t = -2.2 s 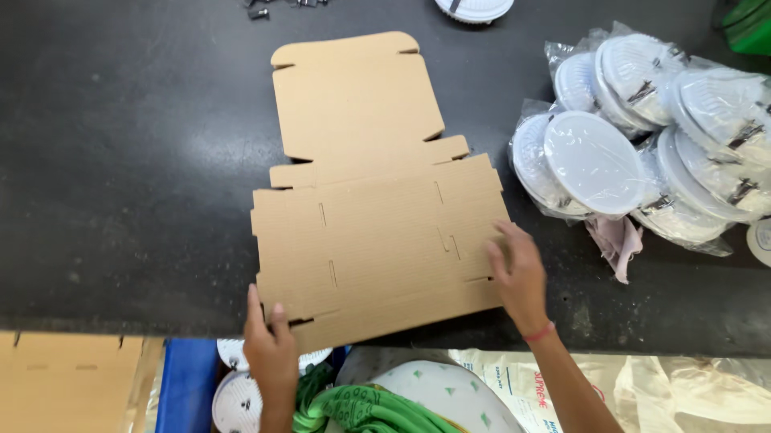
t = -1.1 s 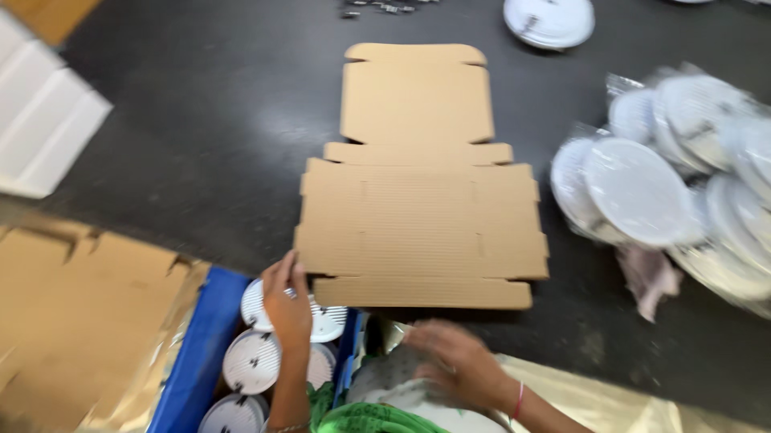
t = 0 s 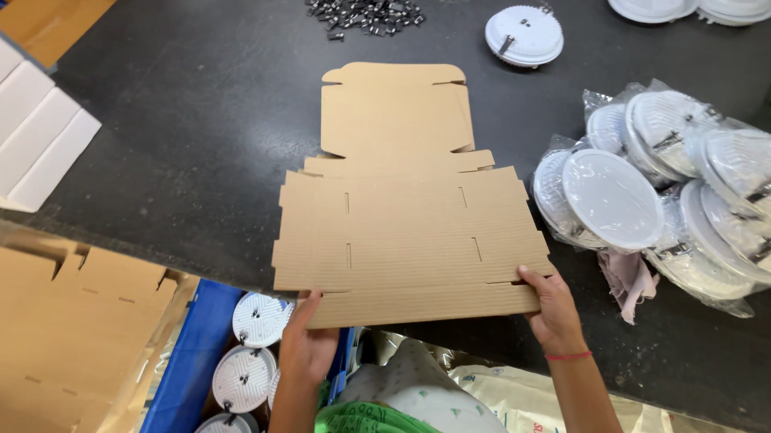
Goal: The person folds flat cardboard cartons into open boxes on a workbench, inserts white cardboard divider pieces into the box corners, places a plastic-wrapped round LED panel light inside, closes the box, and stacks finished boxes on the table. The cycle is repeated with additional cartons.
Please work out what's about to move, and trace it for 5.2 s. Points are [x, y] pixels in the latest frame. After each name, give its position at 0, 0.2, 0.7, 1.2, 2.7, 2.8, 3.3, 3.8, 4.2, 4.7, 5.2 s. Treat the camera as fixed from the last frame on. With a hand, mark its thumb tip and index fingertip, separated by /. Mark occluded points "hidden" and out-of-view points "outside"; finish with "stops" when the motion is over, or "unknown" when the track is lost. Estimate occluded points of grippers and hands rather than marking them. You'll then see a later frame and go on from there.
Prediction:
brown and white folding cardboard carton: [404, 210] [406, 207] [413, 203] [419, 205] [405, 215] [406, 216] [408, 212] [414, 204] [414, 202] [422, 207] [413, 193]
left hand: [313, 296]/[316, 273] [327, 279]/[322, 261] [421, 287]/[392, 253] [369, 182]/[353, 175] [322, 304]/[324, 292] [380, 340]/[368, 308] [376, 299]/[367, 270] [332, 146]/[348, 149] [336, 169]/[359, 177] [378, 203]/[366, 186] [366, 204]/[339, 192]
right hand: [522, 269]/[521, 257] [512, 265]/[517, 245] [431, 264]/[432, 250] [472, 188]/[476, 179] [528, 313]/[500, 321] [447, 359]/[451, 336] [418, 333]/[412, 297] [448, 290]/[435, 283] [443, 294]/[433, 287] [418, 304]/[401, 293] [390, 285]/[397, 263]

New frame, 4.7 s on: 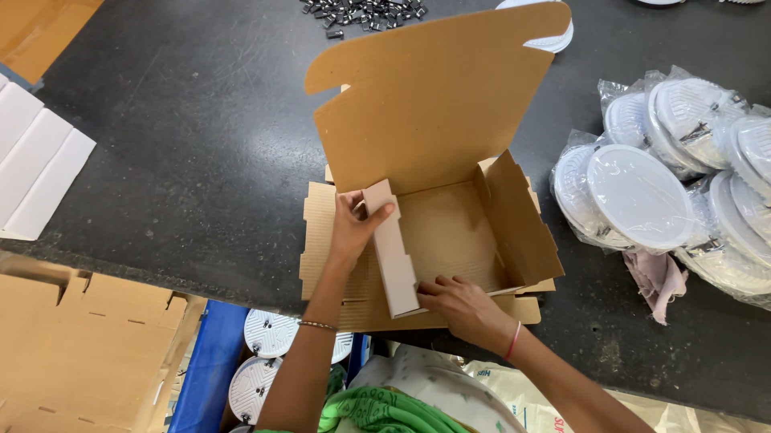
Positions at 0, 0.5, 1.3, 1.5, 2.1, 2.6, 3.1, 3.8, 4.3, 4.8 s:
brown and white folding cardboard carton: [436, 210] [426, 197] [439, 183] [433, 189] [453, 207] [453, 206] [445, 195] [447, 195] [443, 191] [434, 161]
plastic-wrapped round LED panel light: [640, 196] [640, 196] [640, 196] [640, 196] [640, 196] [640, 196] [640, 196] [640, 196] [676, 197] [491, 226]
left hand: [390, 208]/[375, 191] [377, 210]/[348, 199] [433, 256]/[425, 243] [350, 206]/[357, 173] [408, 278]/[410, 275] [438, 303]/[425, 300] [420, 266]/[416, 235] [449, 278]/[426, 280] [428, 290]/[430, 273] [418, 271]/[414, 271]
right hand: [438, 312]/[420, 301] [408, 294]/[414, 271] [446, 275]/[460, 266] [493, 266]/[476, 245] [502, 275]/[489, 252] [504, 273]/[480, 268] [480, 250]/[455, 223] [446, 279]/[459, 259] [610, 197]/[626, 179] [551, 204]/[535, 199]

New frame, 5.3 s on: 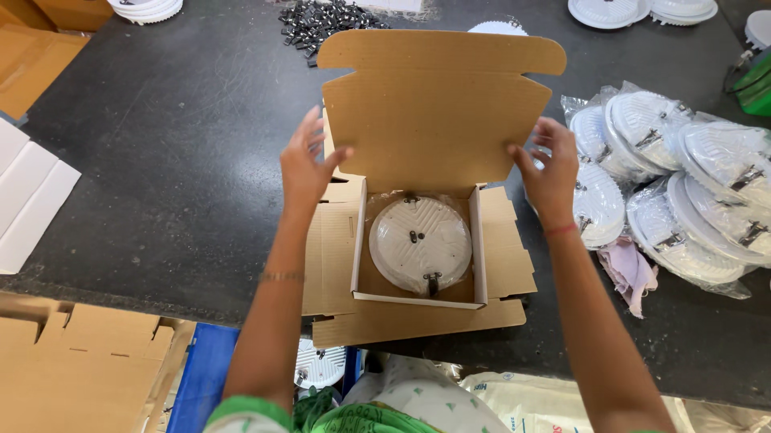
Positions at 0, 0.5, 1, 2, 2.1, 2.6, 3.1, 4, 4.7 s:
brown and white folding cardboard carton: [422, 186] [427, 192] [421, 252] [430, 156] [430, 156] [429, 154] [426, 159] [372, 233] outside
left hand: [348, 148]/[317, 111] [373, 181]/[360, 142] [368, 322]/[365, 251] [352, 106]/[344, 108] [357, 94]/[353, 104] [358, 117]/[356, 103] [361, 132]/[351, 137] [359, 334]/[347, 313] outside
right hand: [512, 146]/[537, 124] [487, 194]/[497, 166] [478, 332]/[478, 261] [528, 109]/[529, 101] [522, 105]/[521, 94] [515, 119]/[516, 91] [482, 159]/[512, 154] [437, 253]/[417, 237] [423, 251]/[415, 250]

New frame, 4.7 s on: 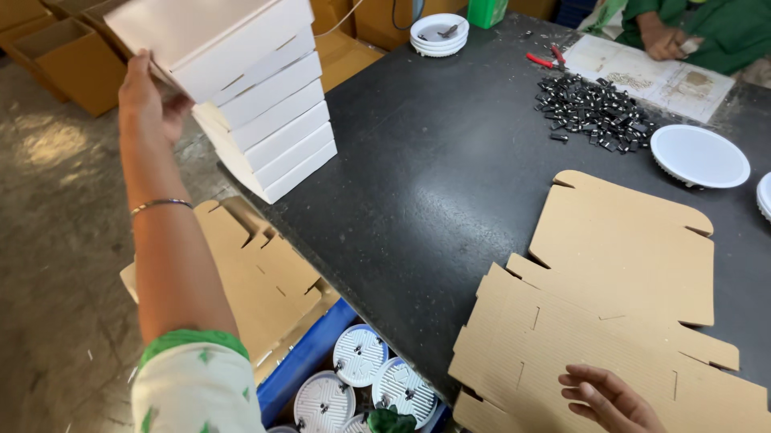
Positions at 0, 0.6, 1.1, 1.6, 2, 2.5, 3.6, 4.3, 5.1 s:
brown and white folding cardboard carton: [608, 325] [608, 325] [608, 325] [588, 348] [587, 343] [600, 351] [606, 349] [595, 348] [592, 356]
left hand: [139, 29]/[150, 39] [234, 54]/[169, 3] [416, 289]/[405, 260] [441, 352]/[434, 326] [433, 343]/[426, 322] [438, 336]/[431, 315] [553, 343]/[535, 337] [550, 320]/[549, 292] [522, 254]/[523, 270]
right hand: [586, 381]/[573, 370] [597, 425]/[586, 414] outside [576, 317]/[599, 291] outside outside [688, 410]/[656, 389] [644, 364]/[670, 346] [762, 383]/[704, 367]

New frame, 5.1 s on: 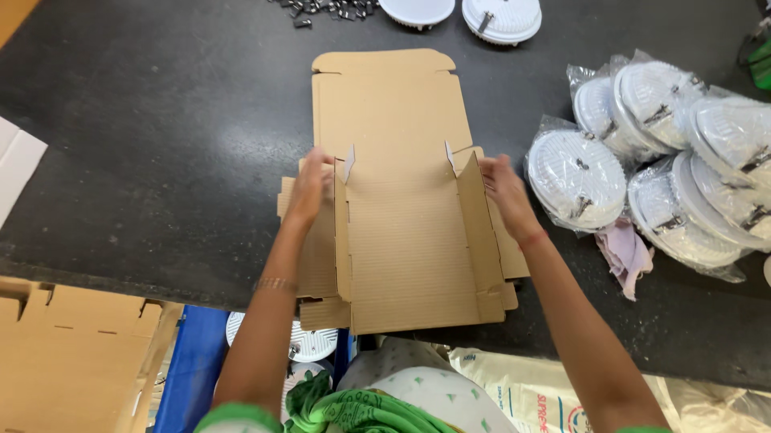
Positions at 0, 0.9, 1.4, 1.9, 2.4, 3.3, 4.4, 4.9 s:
brown and white folding cardboard carton: [404, 210] [400, 209] [406, 200] [405, 194] [412, 200] [420, 176] [460, 197] [458, 194]
left hand: [315, 156]/[329, 171] [374, 305]/[369, 281] [316, 140]/[338, 146] [331, 172]/[329, 171] [357, 202]/[337, 188] [436, 248]/[416, 238] [420, 273]/[409, 273] [426, 287]/[417, 279]
right hand: [504, 162]/[475, 173] [438, 318]/[418, 295] [439, 289]/[427, 282] [436, 297]/[408, 280] [412, 310]/[408, 281] [450, 249]/[458, 243] [501, 271]/[483, 249] [492, 260]/[476, 259]

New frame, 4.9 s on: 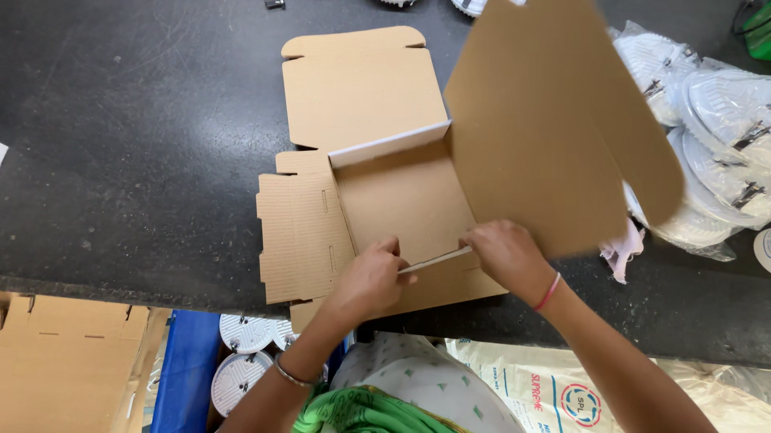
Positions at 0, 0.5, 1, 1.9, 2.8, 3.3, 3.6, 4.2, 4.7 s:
brown and white folding cardboard carton: [446, 180] [440, 182] [434, 172] [391, 155] [397, 150] [403, 146] [404, 144] [407, 190] [405, 205]
plastic-wrapped round LED panel light: [565, 160] [565, 160] [565, 160] [565, 160] [419, 207] [399, 218] [399, 218] [399, 218] hidden
left hand: [415, 277]/[406, 270] [407, 275]/[404, 264] [409, 244]/[405, 219] [439, 256]/[424, 214] [333, 219]/[335, 207] [303, 138]/[267, 107] [300, 93]/[290, 90] [328, 197]/[338, 161] [358, 282]/[345, 229]
right hand: [481, 247]/[465, 246] [480, 247]/[466, 244] [470, 235]/[444, 208] [484, 192]/[505, 163] [476, 266]/[472, 217] [494, 122]/[515, 97] [492, 87]/[510, 87] [491, 175]/[474, 156] [469, 269]/[466, 208]

